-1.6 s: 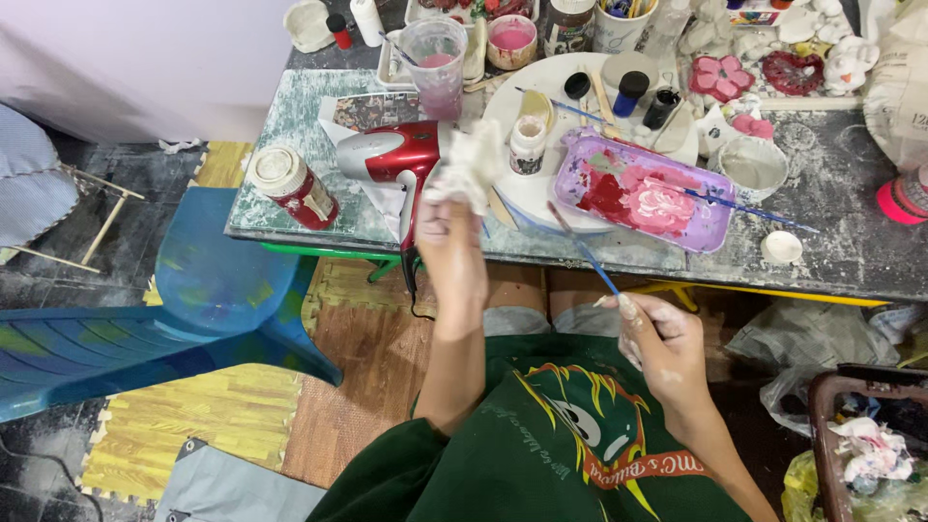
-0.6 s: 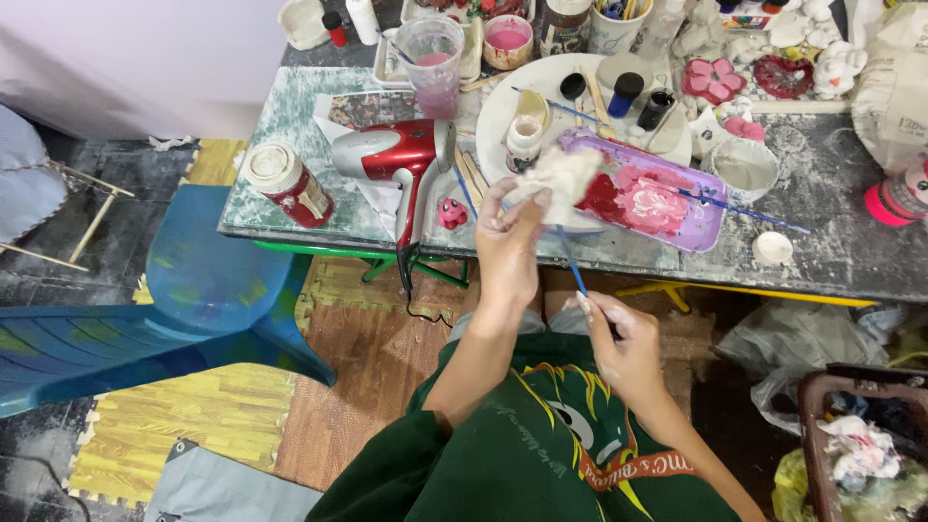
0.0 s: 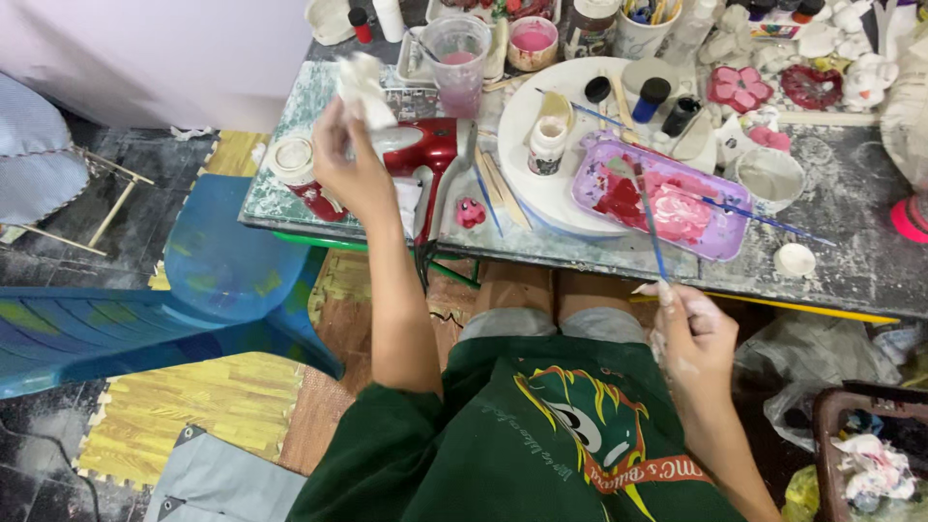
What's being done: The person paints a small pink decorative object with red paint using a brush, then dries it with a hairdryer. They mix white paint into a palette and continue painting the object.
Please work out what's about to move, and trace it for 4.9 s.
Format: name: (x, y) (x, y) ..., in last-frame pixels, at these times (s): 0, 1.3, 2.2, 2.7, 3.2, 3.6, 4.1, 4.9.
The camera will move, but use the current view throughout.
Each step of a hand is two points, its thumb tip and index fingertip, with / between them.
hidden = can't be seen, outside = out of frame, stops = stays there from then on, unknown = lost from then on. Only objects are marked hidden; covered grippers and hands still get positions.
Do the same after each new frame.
blue-handled paintbrush: (654, 239) (820, 251) (754, 242) (739, 245) (745, 232) (748, 244) (740, 236) (751, 237)
left hand: (356, 115)/(341, 100) (483, 229)/(470, 193) (589, 246)/(555, 191) (575, 213)/(572, 179) stops
right hand: (664, 294)/(647, 293) (847, 281)/(849, 291) (769, 239)/(773, 247) (751, 236)/(755, 245) (760, 229)/(765, 238) (750, 234)/(751, 244) (751, 232)/(753, 239) (768, 236)/(768, 244)

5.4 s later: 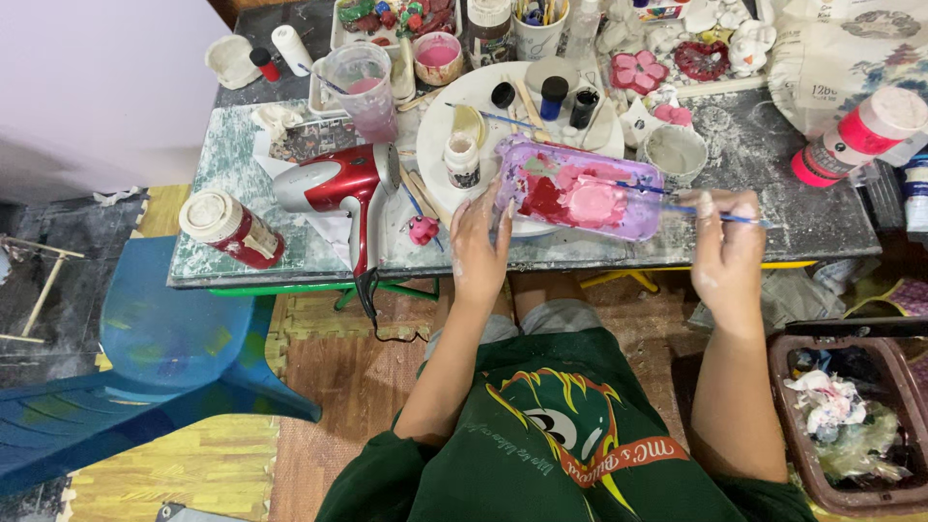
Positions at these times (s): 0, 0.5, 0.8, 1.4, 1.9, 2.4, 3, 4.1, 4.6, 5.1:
blue-handled paintbrush: (693, 212) (678, 210) (669, 199) (660, 215) (663, 214) (658, 210) (688, 197) (667, 205) (663, 201) (673, 206)
right hand: (705, 198)/(702, 205) (693, 196)/(691, 205) (682, 189)/(682, 199) (662, 207)/(666, 216) (676, 206)/(681, 216) (666, 209)/(672, 221) (701, 181)/(706, 201) (681, 194)/(684, 217) (671, 192)/(672, 212) (687, 194)/(691, 212)

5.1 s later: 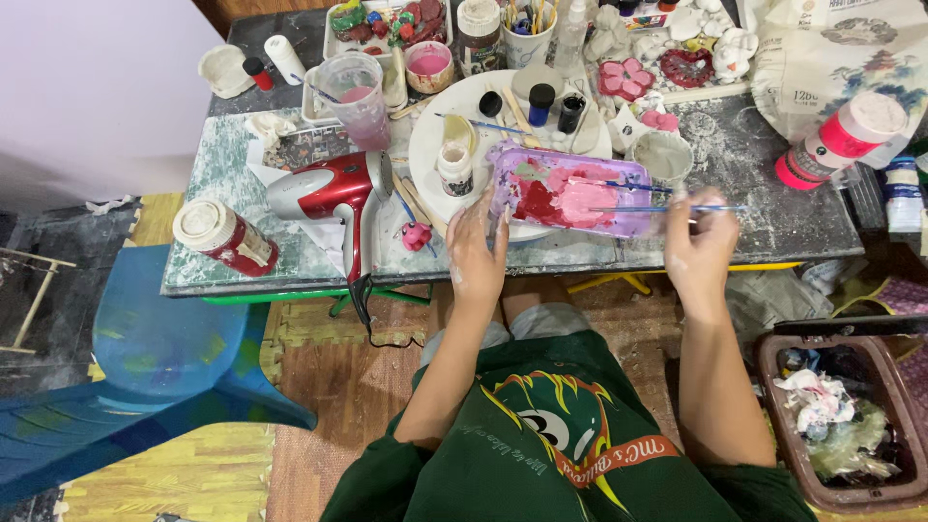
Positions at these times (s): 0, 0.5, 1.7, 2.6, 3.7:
blue-handled paintbrush: (664, 209) (677, 220) (676, 214) (681, 212) (618, 224)
left hand: (503, 219)/(490, 190) (504, 218)/(489, 190) (505, 219)/(492, 192) (505, 220)/(490, 190) (428, 276)/(421, 236)
right hand: (678, 197)/(682, 214) (679, 217)/(681, 218) (679, 200)/(680, 214) (683, 206)/(685, 212) (694, 261)/(728, 236)

